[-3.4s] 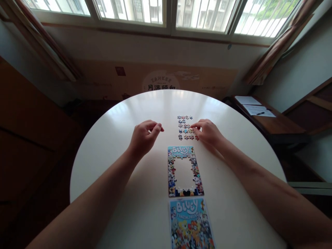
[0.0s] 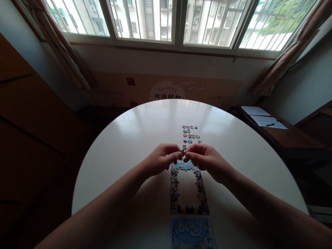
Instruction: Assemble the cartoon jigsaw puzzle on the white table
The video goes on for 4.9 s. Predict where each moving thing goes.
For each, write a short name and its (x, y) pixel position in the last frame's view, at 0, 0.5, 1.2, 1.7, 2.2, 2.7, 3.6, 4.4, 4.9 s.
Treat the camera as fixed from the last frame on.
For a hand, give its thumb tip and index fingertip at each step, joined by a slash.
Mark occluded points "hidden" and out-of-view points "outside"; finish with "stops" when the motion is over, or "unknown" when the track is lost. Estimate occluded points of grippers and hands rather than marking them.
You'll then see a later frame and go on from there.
yellow jigsaw piece: (184, 156) (182, 160) (179, 172) (179, 175) (180, 174) stops
left hand: (184, 156)/(183, 162) (182, 161)/(178, 167) (175, 169)/(165, 168) (175, 169)/(167, 167) (175, 169)/(167, 167) (176, 168)/(166, 167) (182, 171)/(170, 168) (176, 157)/(170, 165) (175, 157)/(168, 165)
right hand: (185, 156)/(186, 158) (187, 166)/(182, 164) (185, 175)/(183, 179) (185, 176)/(183, 179) (185, 174)/(183, 177) (195, 163)/(187, 167) (201, 158)/(195, 162) (218, 135)/(212, 135) (213, 135)/(207, 134)

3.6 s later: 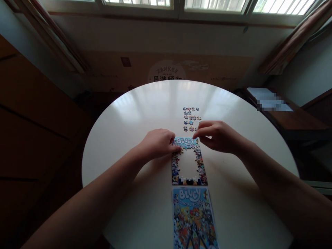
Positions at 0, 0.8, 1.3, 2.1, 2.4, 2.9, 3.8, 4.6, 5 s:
red-orange jigsaw piece: (202, 128) (202, 128) (202, 128) (202, 128) (203, 129) (205, 130) (205, 138) (184, 149) (183, 150)
left hand: (181, 149)/(169, 147) (175, 136)/(169, 144) (174, 136)/(167, 144) (173, 136)/(168, 144) (173, 136)/(168, 144) (174, 137)/(168, 144) (175, 137)/(170, 143) (175, 150)/(181, 153) (178, 151)/(181, 152)
right hand: (200, 136)/(194, 140) (218, 114)/(212, 114) (213, 114)/(207, 114) (203, 128)/(200, 128) (204, 131)/(201, 131) (207, 132)/(206, 132) (208, 142)/(209, 142) (189, 149)/(184, 149) (188, 150)/(184, 151)

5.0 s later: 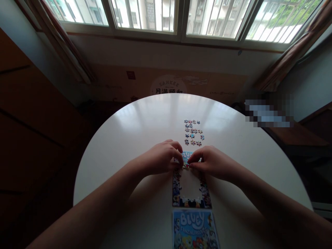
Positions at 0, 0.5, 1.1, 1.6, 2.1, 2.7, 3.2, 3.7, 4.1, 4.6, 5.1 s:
left hand: (180, 166)/(184, 168) (180, 167)/(188, 169) (180, 166)/(188, 169) (177, 154)/(179, 154) (174, 142)/(165, 146) (172, 140)/(162, 144) (171, 137)/(161, 143) stops
right hand: (191, 166)/(187, 168) (196, 162)/(192, 162) (192, 166)/(196, 166) (192, 160)/(199, 163) (200, 163)/(215, 159) (198, 160)/(214, 157) (194, 154)/(209, 156) (204, 134)/(219, 143) (216, 125)/(216, 128) (225, 122)/(225, 113) (211, 131)/(203, 126)

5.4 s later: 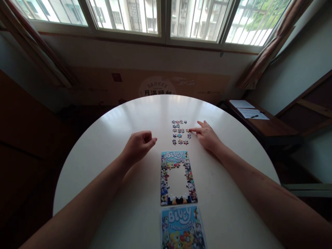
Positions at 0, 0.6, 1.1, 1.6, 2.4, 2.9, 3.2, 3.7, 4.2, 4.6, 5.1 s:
orange multicolored jigsaw piece: (188, 131) (197, 133) (207, 142) (180, 164) stops
left hand: (156, 139)/(146, 146) (157, 140)/(147, 147) (160, 144)/(150, 150) (174, 166)/(179, 166) (175, 169)/(179, 170) (174, 168)/(179, 170) (174, 168)/(180, 169) (174, 169)/(180, 169) (175, 169)/(182, 168) (173, 158)/(178, 158) (158, 150)/(164, 149)
right hand: (197, 132)/(190, 130) (198, 133)/(197, 133) (206, 142)/(207, 141) (183, 167)/(182, 165) (182, 164)/(184, 165) (181, 164)/(186, 165) (180, 162)/(190, 162) (183, 163)/(193, 164) (183, 164)/(194, 166) (188, 155)/(201, 159) (198, 160)/(208, 161)

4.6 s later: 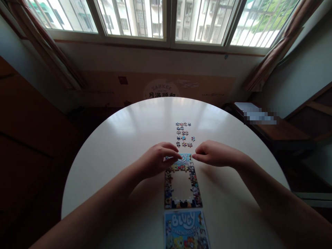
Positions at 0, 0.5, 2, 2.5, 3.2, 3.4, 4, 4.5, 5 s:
left hand: (178, 160)/(183, 161) (163, 152)/(168, 151) (154, 142)/(160, 140) (154, 142)/(162, 137) (148, 144)/(158, 143) (148, 144)/(157, 143) (147, 145)/(155, 143) (152, 151)/(159, 152) (154, 148)/(160, 152)
right hand: (192, 157)/(206, 162) (203, 163)/(212, 164) (197, 159)/(211, 160) (196, 160)/(210, 160) (194, 157)/(207, 158) (193, 158)/(207, 158) (193, 140)/(191, 140) (192, 140)/(188, 137) (190, 139)/(187, 139)

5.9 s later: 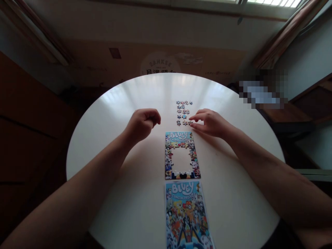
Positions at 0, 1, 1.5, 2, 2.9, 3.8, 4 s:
right hand: (192, 125)/(189, 122) (193, 125)/(191, 124) (193, 125)/(191, 124) (194, 125)/(189, 121) (195, 126)/(192, 125) (195, 126)/(194, 126) (195, 125)/(195, 126)

